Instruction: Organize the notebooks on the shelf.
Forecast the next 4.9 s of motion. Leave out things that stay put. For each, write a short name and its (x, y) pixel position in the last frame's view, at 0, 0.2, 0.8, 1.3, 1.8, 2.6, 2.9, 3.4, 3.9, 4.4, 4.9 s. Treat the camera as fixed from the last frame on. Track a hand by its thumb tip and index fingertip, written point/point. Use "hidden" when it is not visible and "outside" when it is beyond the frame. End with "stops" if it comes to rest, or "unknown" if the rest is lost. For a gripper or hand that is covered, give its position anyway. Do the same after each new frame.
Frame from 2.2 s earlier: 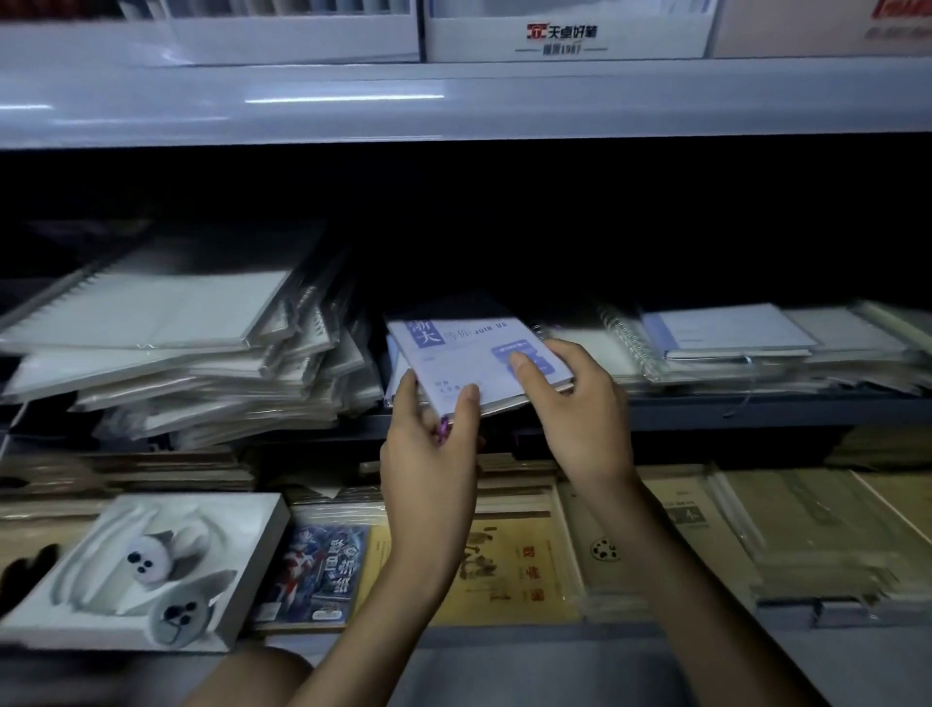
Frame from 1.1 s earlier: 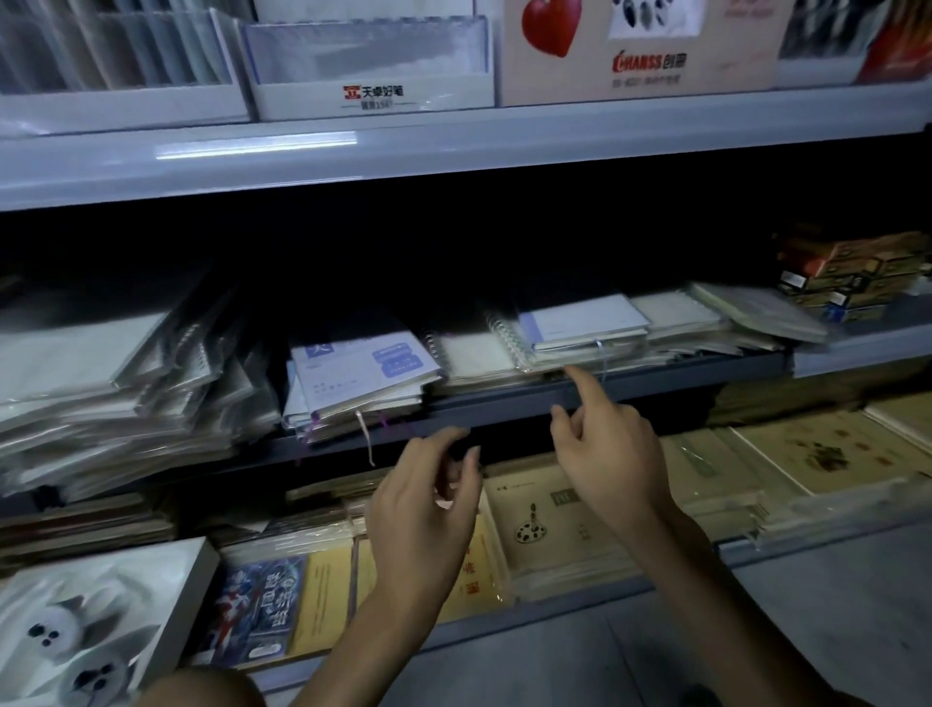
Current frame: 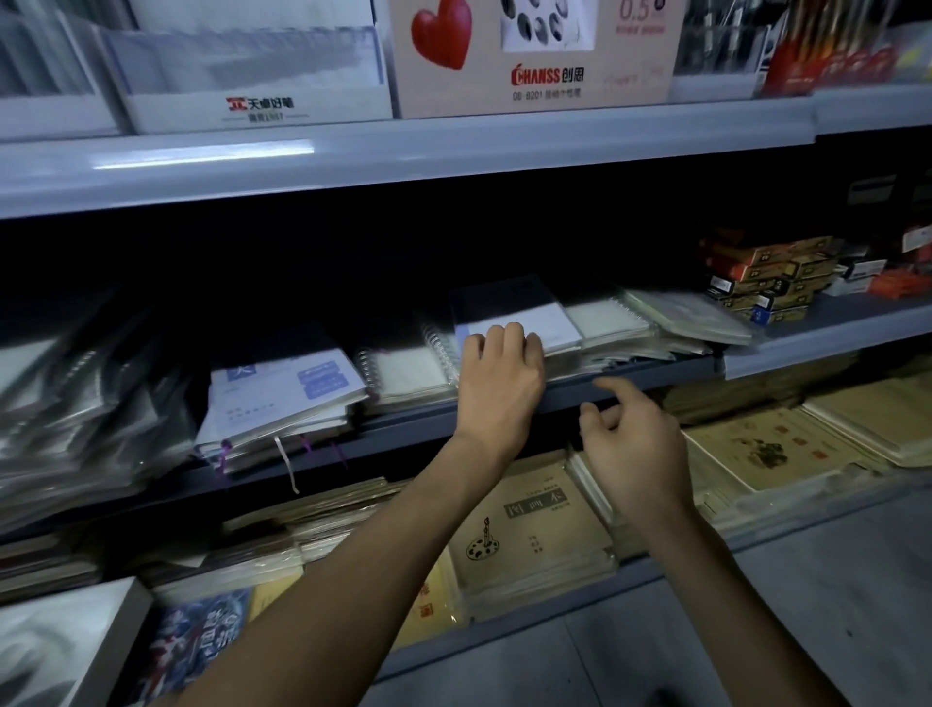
pale lavender notebook with purple spine: (513, 315) (516, 332) (477, 372) (338, 343) (268, 383) stops
left hand: (509, 385)/(519, 358) (507, 387)/(520, 357) (379, 449)/(384, 436) (222, 412)/(251, 439) (294, 457)/(294, 482) (485, 525)/(485, 498) (510, 487)/(507, 462) (537, 467)/(527, 434) (483, 521)/(476, 486) (516, 440)/(497, 406) (545, 412)/(500, 387)
right hand: (588, 401)/(592, 378) (591, 368)/(571, 387) (504, 420)/(496, 388) (344, 390)/(335, 371) (324, 449)/(364, 381) (498, 496)/(510, 437) (544, 459)/(553, 410) (577, 418)/(584, 379) (530, 463)/(538, 421) (569, 436)/(572, 407) (588, 373)/(586, 379)

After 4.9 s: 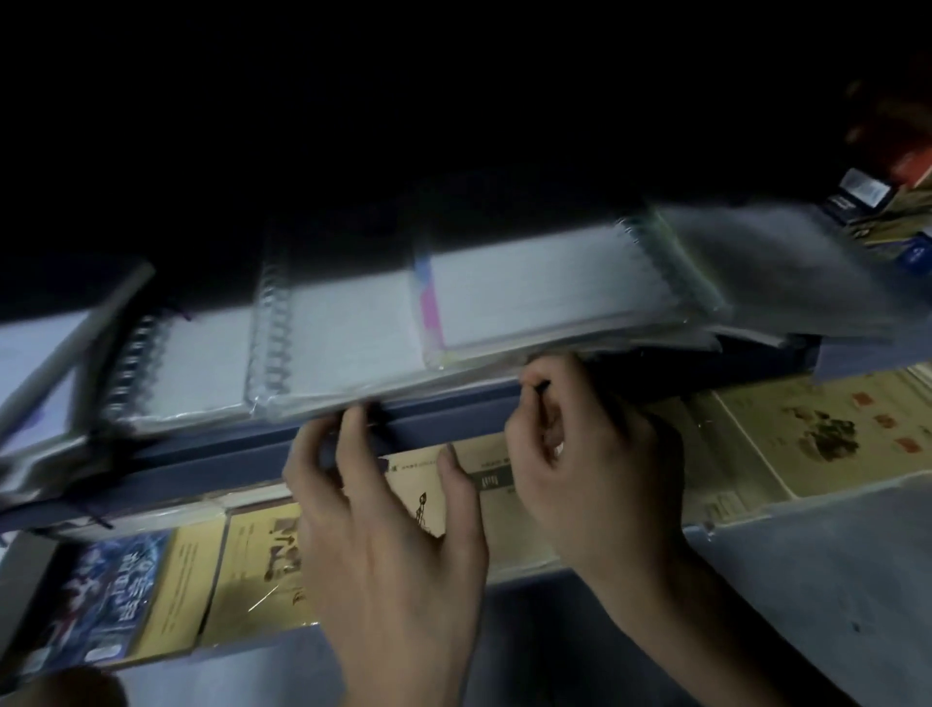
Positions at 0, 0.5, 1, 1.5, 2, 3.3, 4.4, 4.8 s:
pale lavender notebook with purple spine: (41, 350) (41, 350) (41, 350) (41, 350) (41, 350) (41, 350) (66, 355) (40, 364)
left hand: (446, 458)/(374, 402) (450, 445)/(401, 394) (481, 445)/(428, 377) (500, 462)/(453, 382) (490, 476)/(461, 372) (268, 537)/(294, 458) (148, 523)/(130, 454) (127, 528)/(116, 471)
right hand: (541, 388)/(537, 394) (541, 380)/(550, 389) (522, 431)/(538, 374) (546, 437)/(584, 343) (545, 480)/(594, 371) (382, 560)/(382, 532) (215, 496)/(200, 486) (334, 430)/(335, 419)

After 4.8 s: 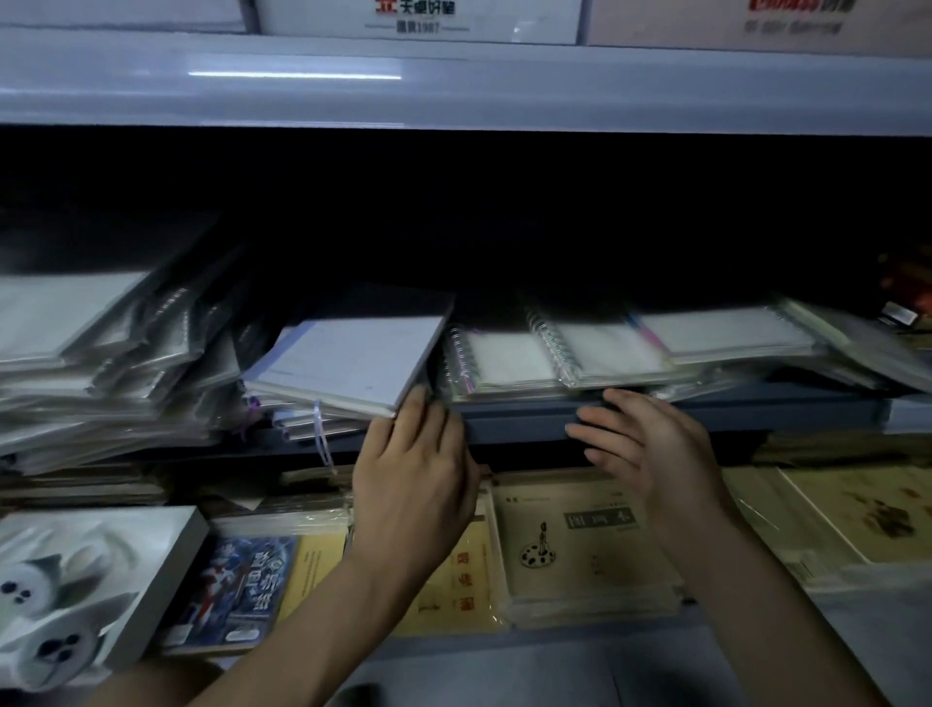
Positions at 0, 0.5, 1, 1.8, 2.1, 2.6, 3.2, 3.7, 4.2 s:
plain white spiral notebook: (600, 347) (600, 347) (600, 345) (534, 338) (530, 344) (539, 347) stops
spiral notebook with pink and blue tabs: (721, 329) (721, 329) (721, 329) (721, 329) (721, 329) (721, 329) (704, 321) (731, 345) (728, 394)
left hand: (463, 448)/(445, 416) (437, 400)/(429, 334) (461, 381)/(417, 352) (495, 394)/(481, 345) (494, 390)/(471, 347) (615, 412)/(622, 385) (680, 375)/(704, 331) (725, 423)/(765, 375) (681, 447)/(670, 396)
right hand: (615, 397)/(600, 397) (577, 373)/(562, 393) (584, 359)/(571, 383) (526, 359)/(512, 385) (520, 364)/(502, 404) (642, 402)/(635, 416) (804, 434)/(796, 432) (863, 398)/(808, 417) (800, 483)/(796, 440)

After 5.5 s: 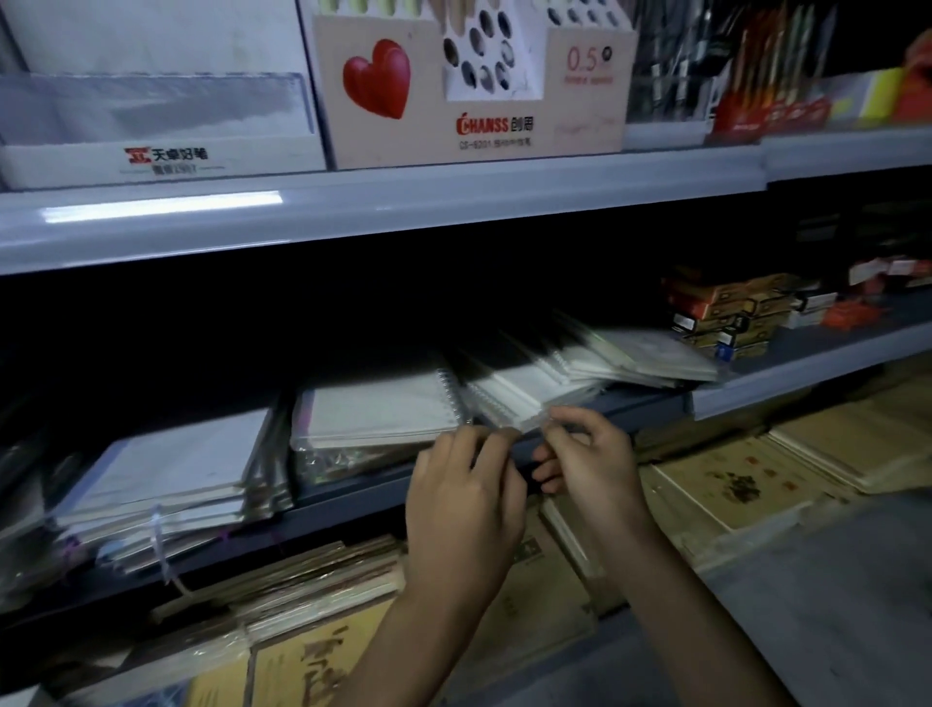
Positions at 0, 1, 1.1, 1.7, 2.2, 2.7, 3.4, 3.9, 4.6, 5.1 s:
wrapped spiral notebook with barcode sticker: (648, 351) (653, 357) (654, 374) (604, 419) (401, 399) (395, 393) stops
bunch of small wrapped spiral notebooks: (536, 375) (536, 375) (536, 375) (536, 375) (536, 375) (536, 375) (560, 372) (562, 370) (551, 366) (554, 364)
left hand: (506, 462)/(512, 438) (618, 362)/(625, 370) (602, 384)/(611, 395) (545, 478)/(548, 492) (333, 411)/(349, 446) (452, 466)/(459, 508) (579, 462)/(554, 420) (564, 452)/(540, 412) (555, 453)/(539, 415) (578, 479)/(574, 441)
right hand: (544, 421)/(544, 411) (721, 424)/(694, 445) (753, 416)/(702, 440) (680, 462)/(655, 440) (471, 378)/(464, 392) (524, 379)/(505, 395) (638, 400)/(638, 356) (636, 385)/(615, 345) (586, 384)/(567, 356) (596, 390)/(565, 351)

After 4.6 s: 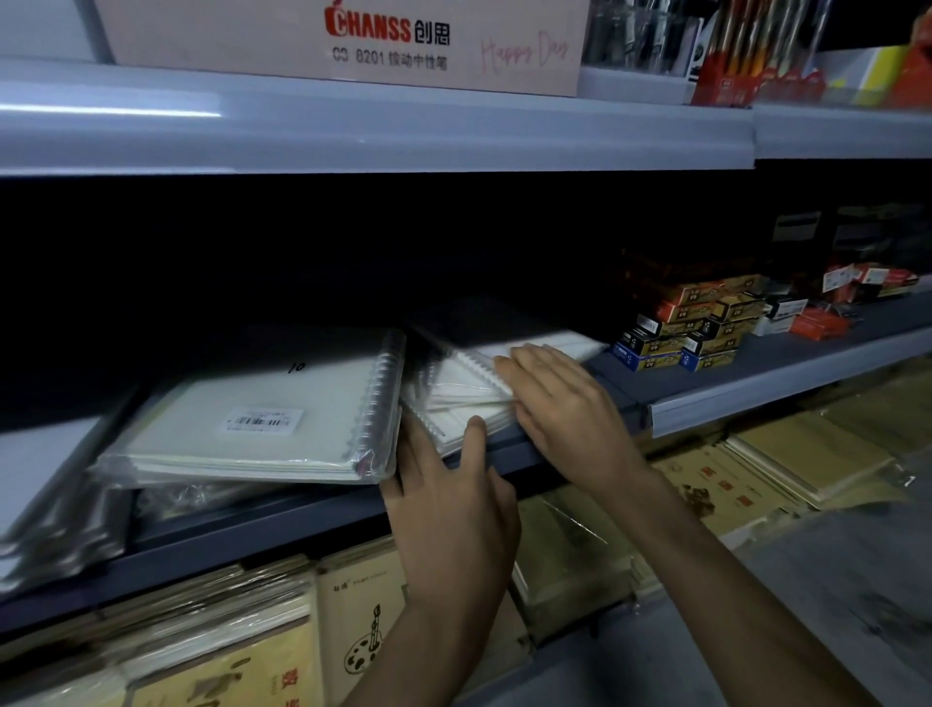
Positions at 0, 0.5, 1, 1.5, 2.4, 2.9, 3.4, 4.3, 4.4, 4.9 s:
wrapped spiral notebook with barcode sticker: (262, 408) (262, 408) (262, 408) (262, 408) (262, 408) (262, 408) (262, 408) (291, 404) (321, 398) (378, 383)
bunch of small wrapped spiral notebooks: (488, 372) (493, 368) (508, 366) (514, 364) (540, 362) (568, 370) stops
wrapped white spiral notebook with pink mark: (189, 499) (189, 499) (189, 499) (189, 499) (189, 499) (189, 499) (189, 499) (237, 480) (260, 475) (317, 448)
left hand: (484, 478)/(469, 431) (512, 506)/(511, 460) (520, 453)/(485, 431) (530, 441)/(464, 443) (541, 435)/(486, 421) (551, 459)/(514, 413) (341, 565)/(320, 551) (252, 534)/(167, 473) (284, 541)/(204, 475) (336, 520)/(270, 454)
right hand: (528, 395)/(507, 360) (540, 401)/(506, 354) (601, 424)/(602, 422) (565, 388)/(577, 361) (626, 406)/(611, 395) (652, 442)/(658, 417) (462, 494)/(450, 444) (337, 472)/(396, 417) (339, 461)/(409, 406) (386, 447)/(450, 410)

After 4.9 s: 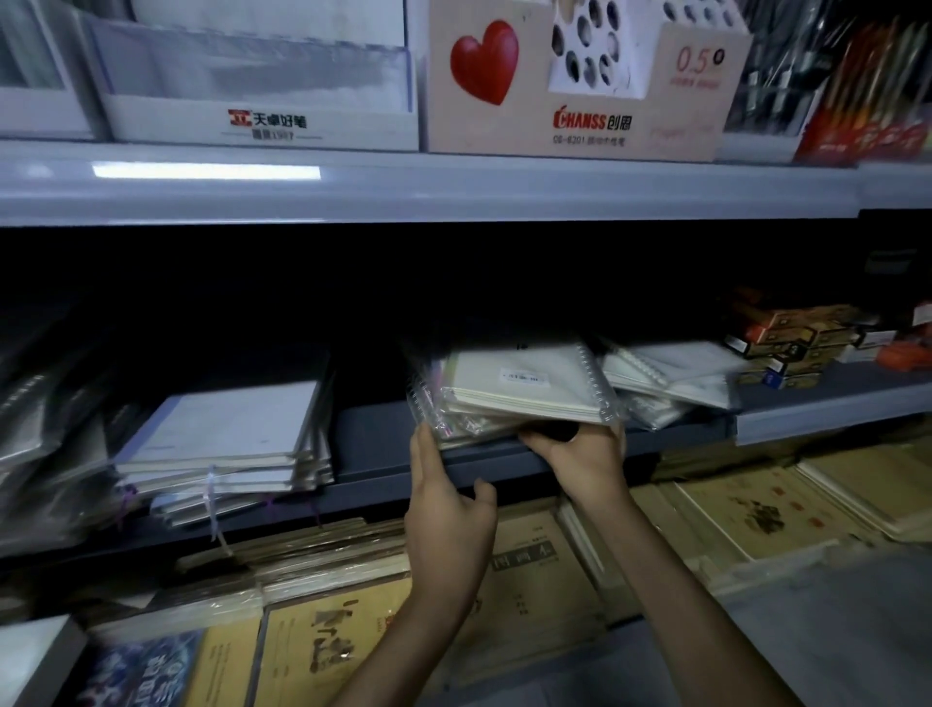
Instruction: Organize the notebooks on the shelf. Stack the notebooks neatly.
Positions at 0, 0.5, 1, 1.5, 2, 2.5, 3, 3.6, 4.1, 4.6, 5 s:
pale lavender notebook with purple spine: (226, 418) (226, 418) (226, 418) (262, 401) (276, 399) (267, 408) stops
stack of purple notebooks with ribbon bookmarks: (226, 488) (226, 488) (226, 488) (265, 465) (276, 455) (263, 461) stops
left hand: (476, 479)/(429, 422) (410, 539)/(410, 478) (274, 625)/(236, 548) (234, 552)/(163, 497) (238, 538)/(196, 468) (187, 670)/(219, 569) outside/(17, 695) outside outside outside outside
right hand: (516, 426)/(557, 404) (535, 488)/(568, 437) (389, 566)/(404, 504) (301, 513)/(333, 460) (317, 547)/(363, 459) (338, 690)/(355, 597) (269, 614)/(294, 542) outside/(17, 562) outside outside outside

